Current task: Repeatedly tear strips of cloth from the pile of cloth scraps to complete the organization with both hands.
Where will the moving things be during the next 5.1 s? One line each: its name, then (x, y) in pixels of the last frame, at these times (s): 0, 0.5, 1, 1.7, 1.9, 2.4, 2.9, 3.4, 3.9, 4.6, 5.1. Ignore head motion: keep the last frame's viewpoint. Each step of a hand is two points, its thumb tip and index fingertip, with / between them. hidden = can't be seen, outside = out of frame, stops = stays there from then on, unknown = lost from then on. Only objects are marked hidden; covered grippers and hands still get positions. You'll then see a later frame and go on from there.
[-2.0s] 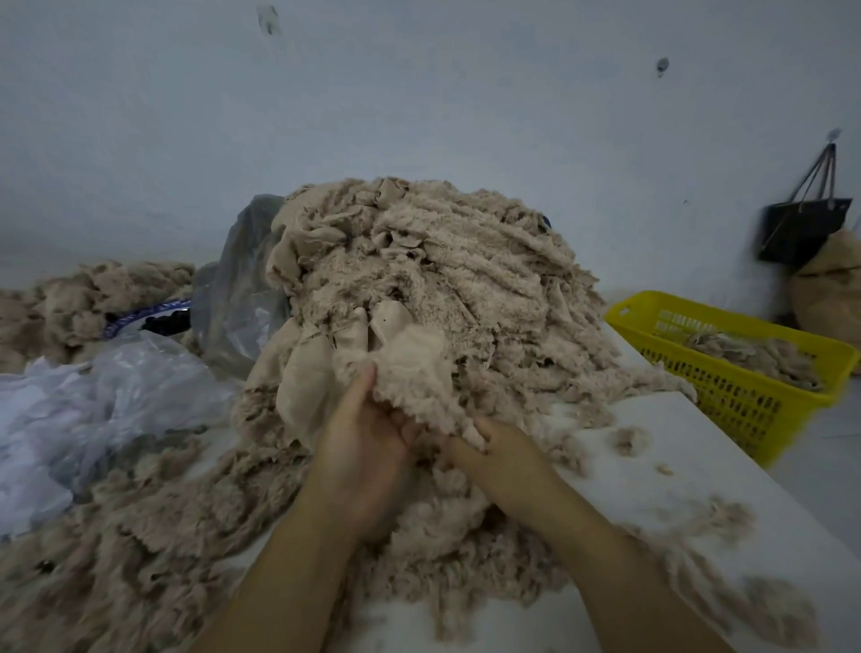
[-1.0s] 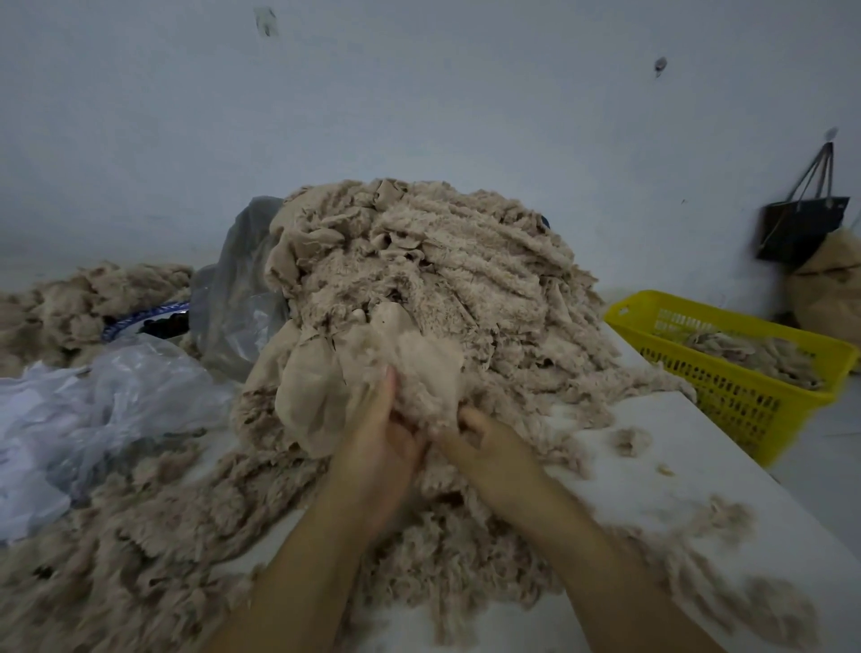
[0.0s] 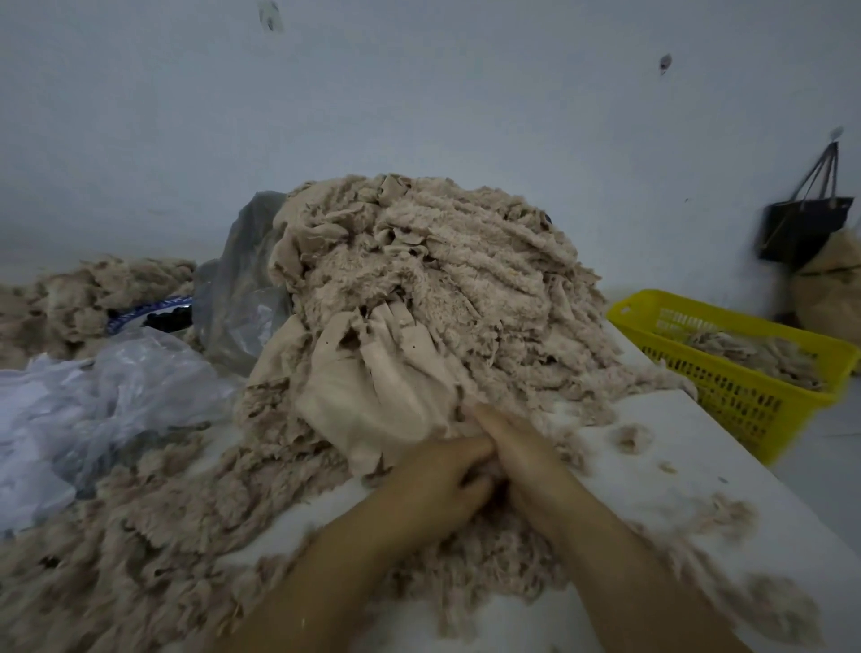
beige fleece cloth strip: (464, 428) (438, 448) (500, 451) (473, 423) (464, 419) (464, 432) (410, 440) (429, 425) (464, 413) hidden hidden
beige fleece cloth piece: hidden hidden hidden hidden hidden hidden hidden hidden hidden (407, 412) (436, 406)
left hand: (499, 470)/(504, 482) (442, 394)/(457, 400) (535, 499)/(494, 522) (447, 379)/(472, 385) (429, 372)/(446, 371) (456, 408)/(470, 409) (387, 364)/(400, 370) (350, 368)/(356, 353) (456, 404)/(471, 402) (368, 381)/(376, 407) (409, 378)/(439, 379)
right hand: (460, 393)/(448, 408) (423, 459)/(449, 483) (486, 396)/(479, 392) (504, 353)/(482, 383) (510, 358)/(506, 413) (498, 365)/(466, 371) (550, 352)/(539, 364) (456, 420)/(455, 434) (479, 386)/(465, 383) (546, 364)/(506, 379) (461, 387)/(454, 429)

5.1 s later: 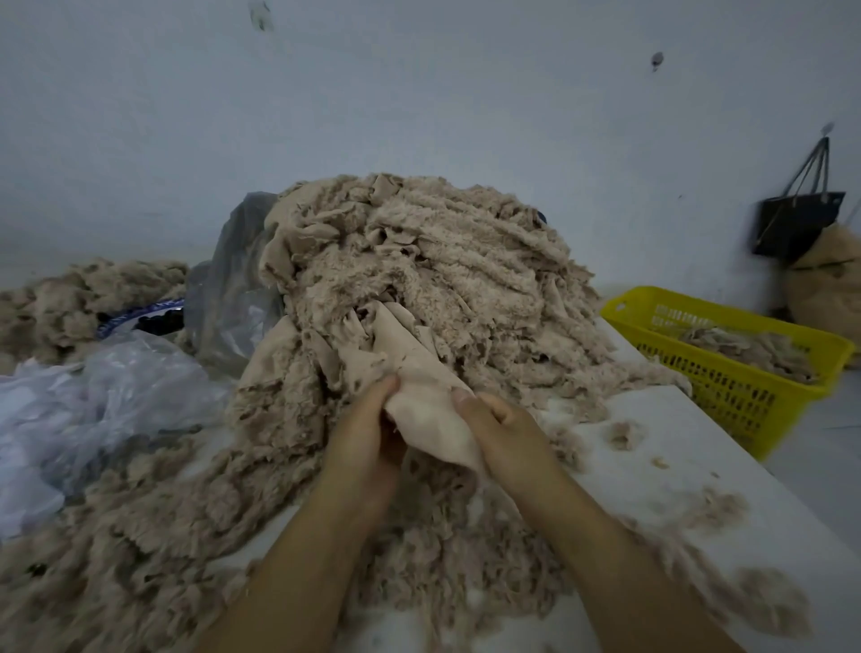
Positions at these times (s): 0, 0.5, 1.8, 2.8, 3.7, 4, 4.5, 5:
beige fleece cloth piece: (428, 404) (425, 356) (453, 430) (456, 425) (407, 414) (492, 380) (518, 409) (449, 429)
left hand: (400, 377)/(430, 377) (261, 390)/(279, 377) (413, 369)/(445, 412) (414, 360)/(444, 386) (353, 361)/(387, 369) (325, 342)/(385, 344) (411, 399)/(404, 430) (409, 384)/(423, 382)
right hand: (452, 385)/(445, 426) (564, 355)/(567, 392) (491, 373)/(465, 378) (493, 366)/(466, 376) (433, 419)/(445, 437) (540, 368)/(520, 373) (586, 353)/(581, 353) (464, 382)/(462, 374)

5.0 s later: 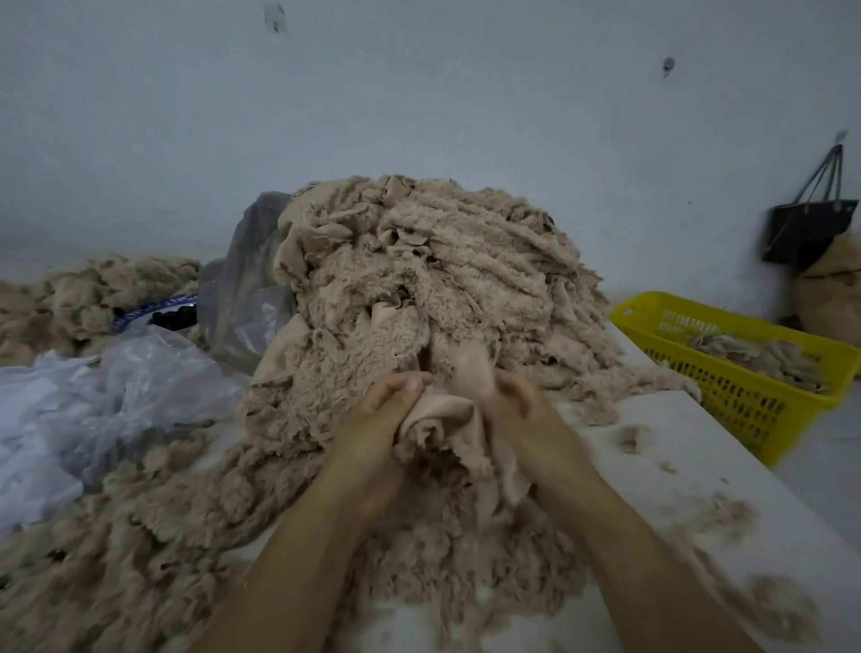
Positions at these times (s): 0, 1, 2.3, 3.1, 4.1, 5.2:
beige fleece cloth piece: (460, 428) (434, 405) (438, 430) (449, 468) (483, 455) (461, 383)
left hand: (421, 383)/(435, 382) (502, 459)/(474, 479) (389, 376)/(405, 374) (426, 388)/(429, 419) (505, 437)/(493, 485) (362, 351)/(406, 375)
right hand: (477, 382)/(474, 375) (463, 393)/(450, 413) (441, 447)/(471, 471) (466, 390)/(432, 433) (462, 389)/(428, 426) (511, 371)/(501, 386)

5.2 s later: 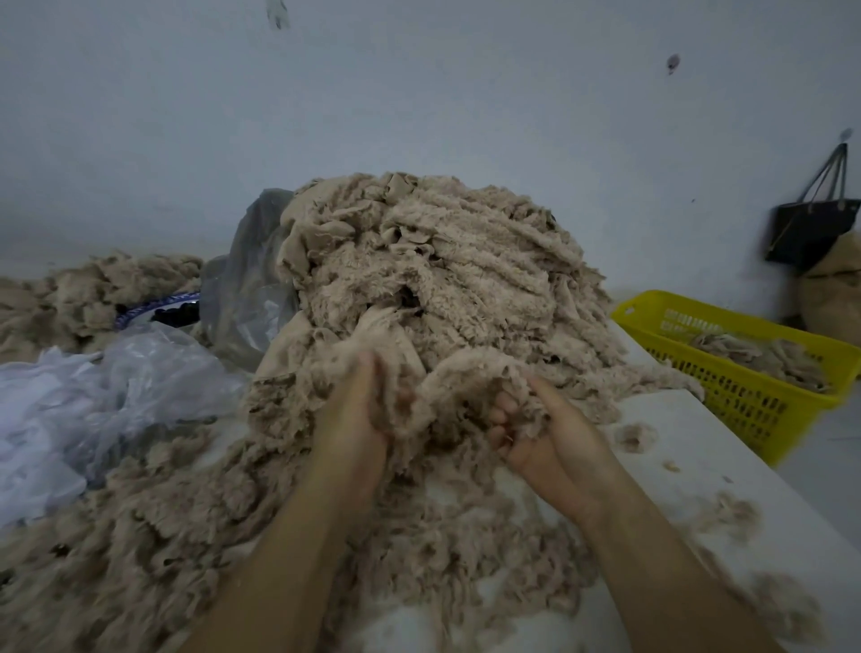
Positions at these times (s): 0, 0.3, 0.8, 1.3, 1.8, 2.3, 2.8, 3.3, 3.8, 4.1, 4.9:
beige fleece cloth piece: (464, 381) (477, 392) (686, 345) hidden hidden hidden hidden hidden hidden hidden hidden
beige fleece cloth strip: hidden hidden hidden (452, 388) (463, 436) (494, 420) (435, 425) (456, 414) (476, 438) (466, 445) (455, 414)
left hand: (366, 349)/(409, 372) (460, 406)/(468, 399) (470, 417)/(490, 398) (437, 396)/(459, 408) (463, 392)/(479, 417) (478, 396)/(500, 435) (386, 369)/(394, 382) (465, 402)/(475, 418) (458, 383)/(486, 392) (442, 371)/(480, 394) (342, 361)/(373, 347)
right hand: (514, 369)/(504, 384) (459, 387)/(455, 382) (697, 371)/(640, 363) (461, 403)/(438, 413) (473, 385)/(454, 419) (498, 375)/(470, 381) (432, 429)/(430, 467) (455, 385)/(423, 409) (525, 364)/(489, 373) (539, 373)/(522, 374) (466, 405)/(459, 420)

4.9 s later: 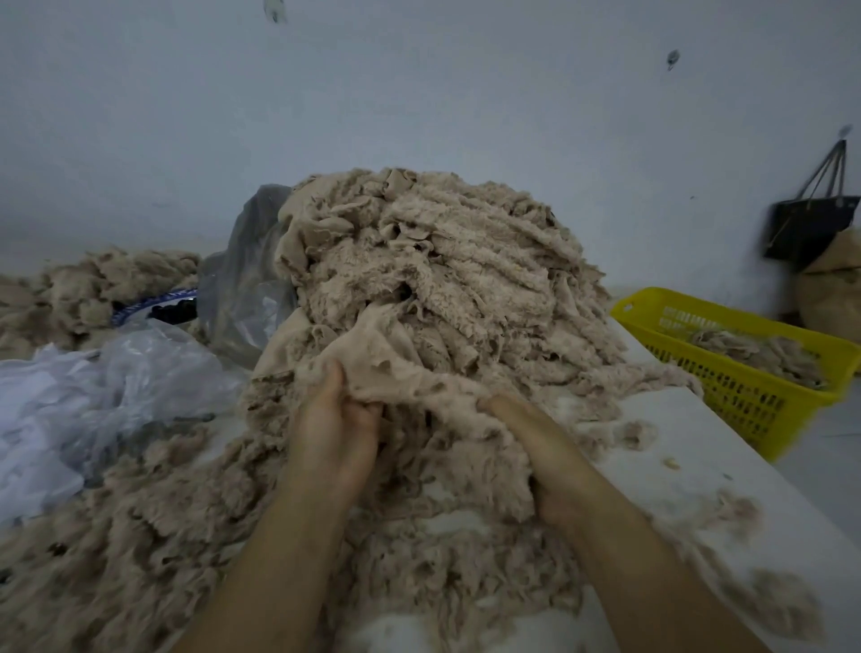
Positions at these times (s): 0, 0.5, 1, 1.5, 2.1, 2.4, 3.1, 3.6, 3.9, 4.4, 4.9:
beige fleece cloth strip: (455, 411) (444, 404) (555, 383) (514, 376) hidden hidden hidden hidden hidden hidden hidden
beige fleece cloth piece: hidden hidden hidden hidden (459, 394) (510, 409) (478, 425) (469, 428) (487, 425) (483, 421) (461, 400)
left hand: (340, 358)/(372, 344) (425, 371)/(432, 368) (316, 353)/(348, 349) (406, 358)/(438, 415) (489, 434)/(491, 432) (524, 467)/(511, 474) (471, 389)/(489, 418) (425, 359)/(446, 403) (345, 345)/(364, 416) (489, 404)/(491, 395) (420, 357)/(441, 404)
right hand: (465, 402)/(459, 417) (434, 410)/(434, 382) (551, 353)/(562, 393) (539, 351)/(517, 359) (469, 392)/(454, 409) (521, 379)/(489, 392) (467, 385)/(452, 387) (491, 367)/(477, 362) (548, 347)/(523, 344) (501, 357)/(475, 360) (502, 375)/(480, 401)

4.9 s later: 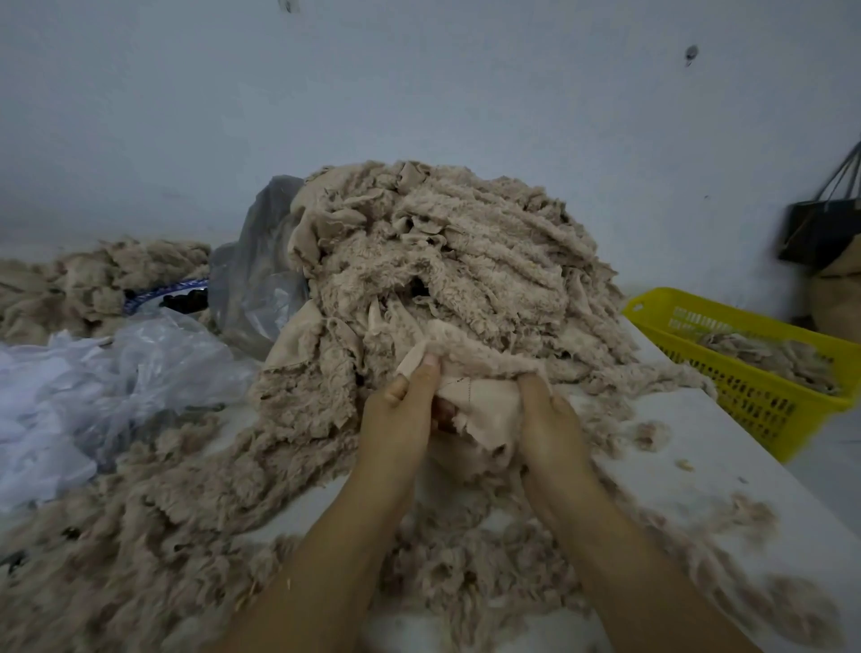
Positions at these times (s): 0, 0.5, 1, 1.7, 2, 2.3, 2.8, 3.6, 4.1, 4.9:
beige fleece cloth piece: (475, 397) (471, 398) (497, 410) (419, 392) (456, 399) (471, 434) (458, 451) (515, 429) (500, 423) (475, 416)
left hand: (434, 352)/(455, 400) (468, 384)/(481, 376) (325, 358)/(336, 358) (383, 354)/(427, 355) (430, 360)/(453, 363) (499, 449)/(497, 454) (399, 358)/(432, 371) (473, 397)/(488, 426) (384, 361)/(396, 349) (468, 415)/(480, 379)
right hand: (517, 373)/(494, 398) (498, 359)/(465, 396) (551, 346)/(531, 364) (443, 405)/(453, 452) (505, 383)/(496, 397) (483, 400)/(460, 412) (462, 416)/(459, 459) (512, 382)/(477, 398) (527, 387)/(508, 403) (458, 393)/(457, 407)

